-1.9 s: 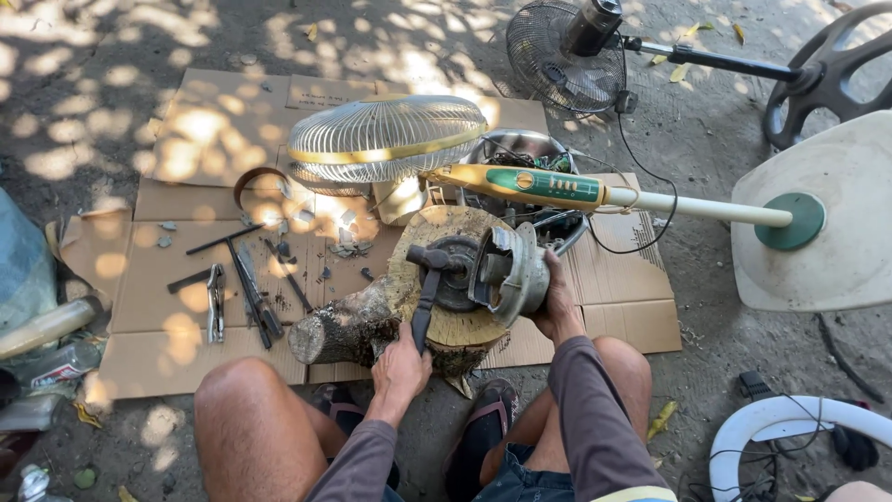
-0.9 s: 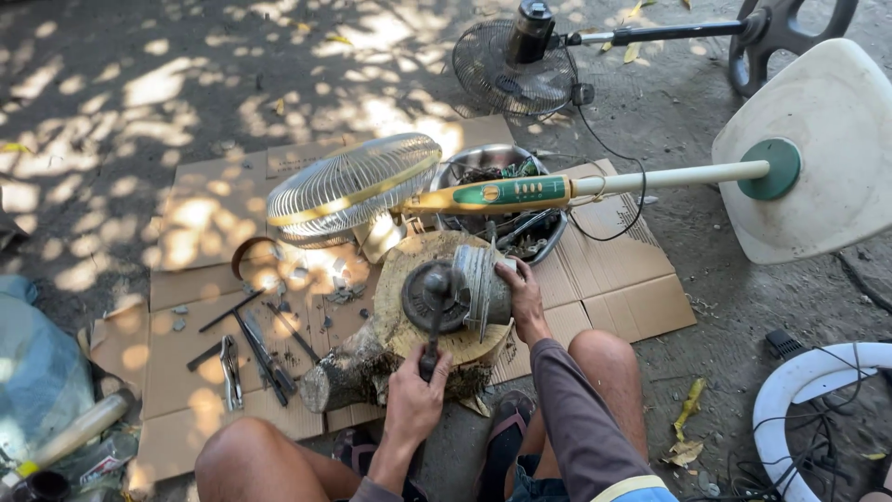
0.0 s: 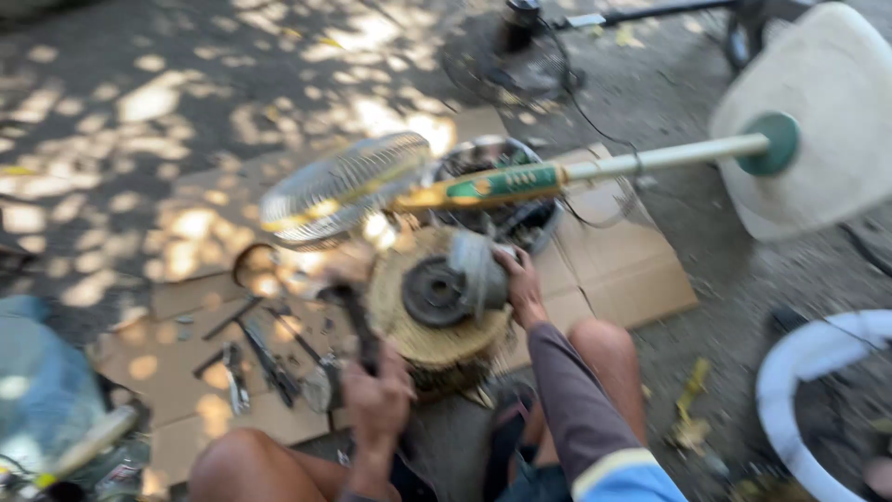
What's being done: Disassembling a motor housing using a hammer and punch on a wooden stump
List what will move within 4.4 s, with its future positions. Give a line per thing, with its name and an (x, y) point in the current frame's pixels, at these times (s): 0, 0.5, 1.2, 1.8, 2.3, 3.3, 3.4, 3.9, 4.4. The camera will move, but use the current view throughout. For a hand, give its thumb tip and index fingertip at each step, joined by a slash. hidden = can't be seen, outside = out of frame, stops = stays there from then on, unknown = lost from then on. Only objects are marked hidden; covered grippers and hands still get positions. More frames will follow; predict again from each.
ball-peen hammer: (357, 318) (386, 313) (396, 307) (363, 323) (204, 444) (400, 328) (403, 336) (414, 329) (432, 341)
left hand: (396, 346)/(401, 350) (419, 337)/(402, 322) (423, 332)/(417, 329) (412, 338)/(407, 337) (375, 334)/(347, 332) (424, 363)/(427, 371) (422, 361)/(427, 366) (433, 357)/(435, 361) (446, 367)/(449, 376)
right hand: (503, 256)/(507, 249) (503, 257)/(506, 249) (485, 255)/(497, 251) (492, 256)/(499, 249) (496, 255)/(499, 250) (493, 256)/(494, 252) (492, 260)/(495, 255) (494, 260)/(495, 255) (499, 258)/(496, 253)

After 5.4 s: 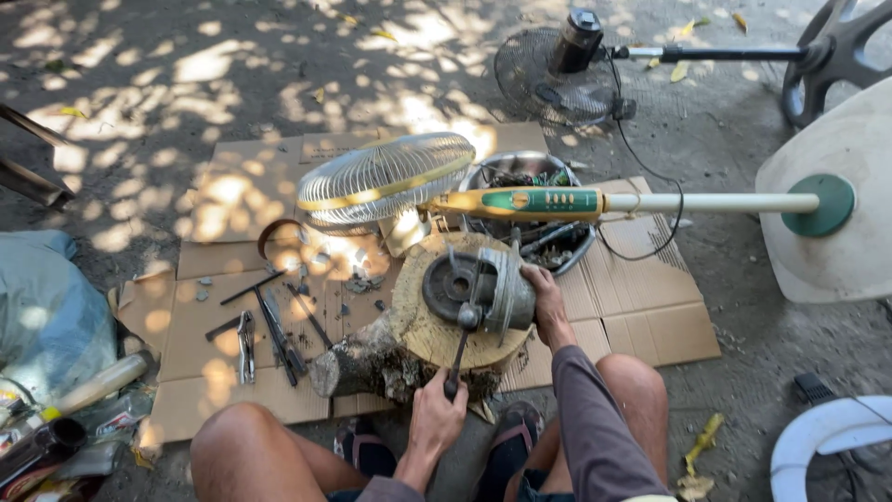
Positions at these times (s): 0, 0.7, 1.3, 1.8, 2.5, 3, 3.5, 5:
ball-peen hammer: (459, 356) (421, 347) (433, 345) (459, 312) (241, 281) (403, 297) (447, 315) (454, 301)
left hand: (460, 380)/(461, 386) (432, 374)/(432, 377) (438, 379)/(439, 373) (468, 339)/(469, 343) (228, 398)/(178, 341) (423, 335)/(428, 330) (443, 326)/(448, 327) (463, 327)/(464, 339)
right hand: (526, 268)/(519, 264) (542, 267)/(530, 271) (532, 273)/(534, 252) (528, 273)/(533, 260) (524, 266)/(533, 262) (527, 264)/(535, 256) (530, 263)/(535, 254) (533, 252)/(542, 257)

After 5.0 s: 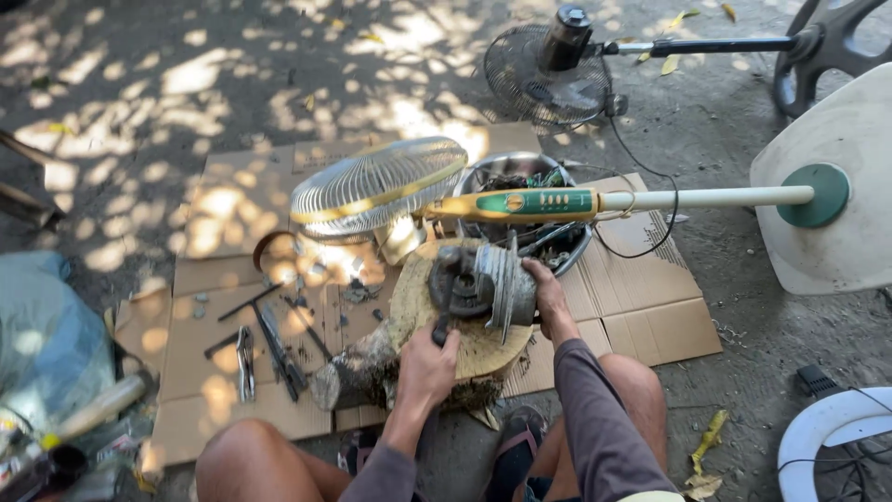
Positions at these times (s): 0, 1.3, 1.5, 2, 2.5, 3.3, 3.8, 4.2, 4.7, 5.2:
ball-peen hammer: (445, 307) (432, 271) (450, 323) (459, 330) (433, 305) (435, 315) (435, 315) (435, 315) (444, 275) (471, 250)
gray flanged metal motor housing: (505, 287) (506, 286) (513, 286) (512, 293) (517, 289) (489, 302) (506, 281) (522, 291) (541, 287) (541, 288)
left hand: (455, 332)/(456, 344) (451, 302)/(452, 315) (451, 354)/(452, 361) (463, 357)/(456, 373) (438, 334)/(430, 326) (444, 286)/(456, 284) (443, 290)/(445, 293) (351, 273)/(339, 285) (457, 293)/(439, 282) (472, 285)/(465, 261)
right hand: (520, 255)/(529, 260) (520, 256)/(527, 259) (537, 260)/(525, 267) (523, 259)/(530, 264) (538, 263)/(529, 267) (477, 314)/(488, 257) (533, 267)/(527, 248) (554, 269)/(543, 275) (584, 273)/(556, 269) (578, 278)/(558, 272)

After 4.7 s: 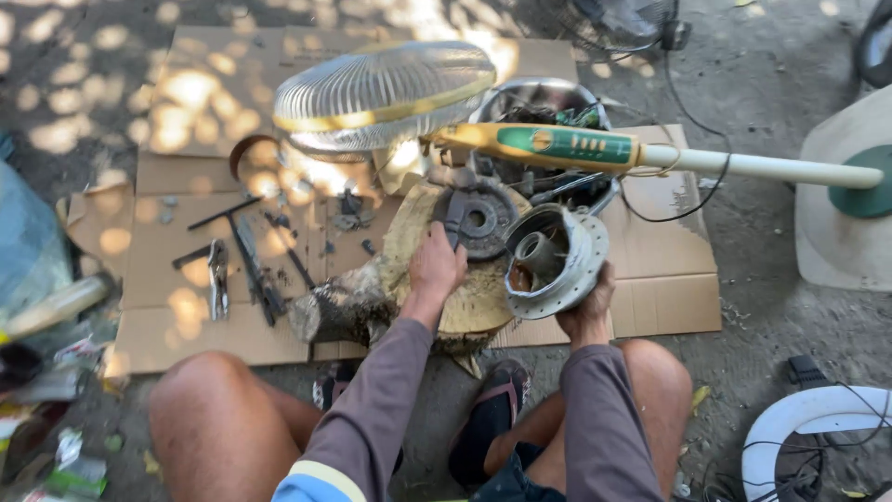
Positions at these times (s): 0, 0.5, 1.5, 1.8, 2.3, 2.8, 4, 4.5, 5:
ball-peen hammer: (452, 230) (486, 208) (456, 294) (450, 287) (468, 290) (560, 456) (441, 330) (443, 329) (481, 301)
gray flanged metal motor housing: (555, 261) (556, 262) (524, 259) (527, 262) (521, 258) (512, 259) (544, 254) (532, 258) (522, 262)
round dark iron weight plate: (477, 220) (475, 229) (471, 250) stops
left hand: (462, 250)/(444, 235) (480, 245)/(476, 217) (457, 326)/(458, 334) (456, 316)/(457, 315) (467, 318)/(466, 315) (428, 458)/(403, 497) (460, 350)/(445, 321) (461, 341)/(440, 314) (483, 326)/(480, 299)
right hand: (606, 254)/(575, 243) (599, 259)/(577, 248) (547, 244)/(552, 228) (548, 251)/(553, 228) (547, 243)/(545, 229) (541, 242)/(545, 225) (591, 236)/(573, 225) (562, 244)/(557, 229) (548, 243)/(550, 228)

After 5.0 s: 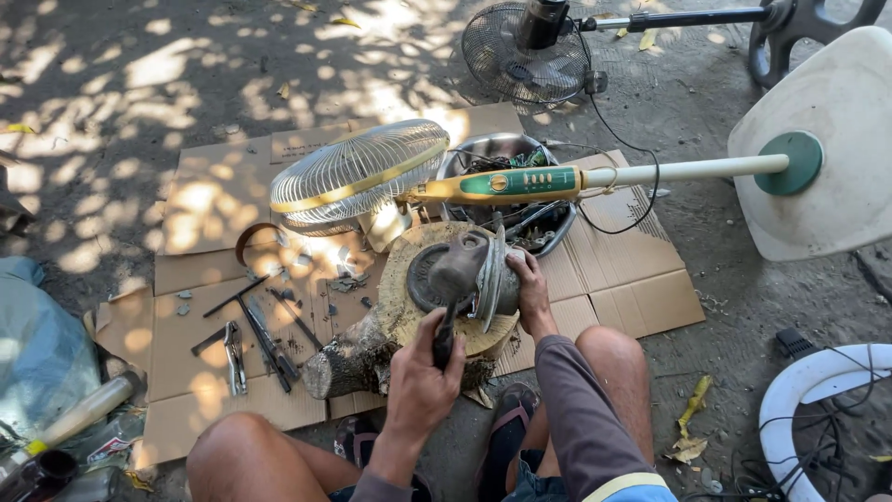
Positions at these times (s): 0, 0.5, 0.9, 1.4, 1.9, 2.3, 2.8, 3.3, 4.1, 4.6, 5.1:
ball-peen hammer: (447, 314) (373, 323) (234, 399) (447, 303) (364, 313) (437, 310) (429, 319) (416, 318) (417, 360) (360, 349) (386, 305)
gray flanged metal motor housing: (495, 282) (484, 279) (479, 276) (483, 282) (483, 275) (482, 273) (480, 279) (476, 278) (492, 278) (505, 275) (497, 280)
left hand: (461, 340)/(452, 315) (426, 360)/(428, 349) (376, 325)/(377, 326) (466, 339)/(465, 343) (448, 338)/(443, 325) (452, 344)/(446, 346) (441, 342)/(440, 344) (444, 338)/(443, 339) (431, 379)/(433, 384) (372, 336)/(379, 343) (396, 295)/(400, 301)
right hand: (512, 260)/(514, 247) (503, 258)/(509, 250) (494, 254)/(503, 246) (503, 257)/(503, 249) (506, 255)/(503, 247) (506, 256)/(500, 249) (502, 259)/(500, 249) (499, 259)/(496, 249) (512, 261)/(502, 250) (532, 249)/(515, 256) (520, 256)/(510, 266)

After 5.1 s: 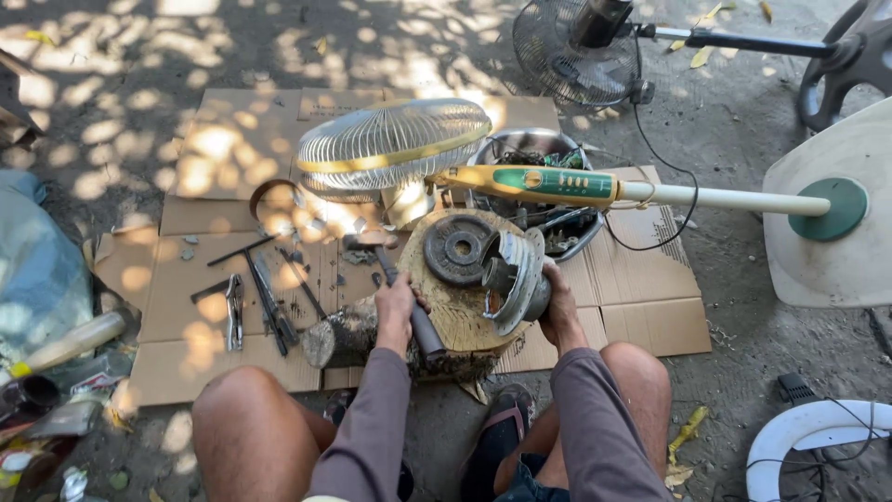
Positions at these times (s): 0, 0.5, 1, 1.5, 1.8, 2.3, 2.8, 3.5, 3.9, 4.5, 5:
ball-peen hammer: (397, 286) (420, 338) (442, 274) (466, 321) (474, 282) (456, 266) (453, 299) (447, 300) (463, 300) (444, 310) (459, 307)
gray flanged metal motor housing: (516, 279) (521, 273) (528, 262) (531, 269) (542, 268) (545, 272) (536, 275) (513, 263) (508, 277) (509, 283) (531, 283)
round dark iron weight plate: (461, 248) (461, 248) (461, 248) (461, 248) (456, 238) (457, 242) (462, 276) (471, 281) stops
left hand: (408, 278)/(411, 284) (433, 336)/(437, 341) (454, 289)/(449, 293) (476, 347)/(469, 350) (479, 307)/(474, 306) (466, 292)/(459, 293) (460, 330)/(455, 333) (458, 327)/(456, 333) (469, 332)/(466, 325) (453, 346)/(448, 343) (469, 338)/(469, 345)
right hand: (544, 258)/(531, 267) (552, 260)/(537, 249) (555, 255)/(556, 240) (550, 263)/(566, 247) (570, 270)/(566, 257) (581, 268)/(560, 264) (568, 266)/(560, 257) (529, 253)/(544, 235) (536, 251)/(530, 252) (535, 265)/(537, 258) (556, 263)/(550, 256)

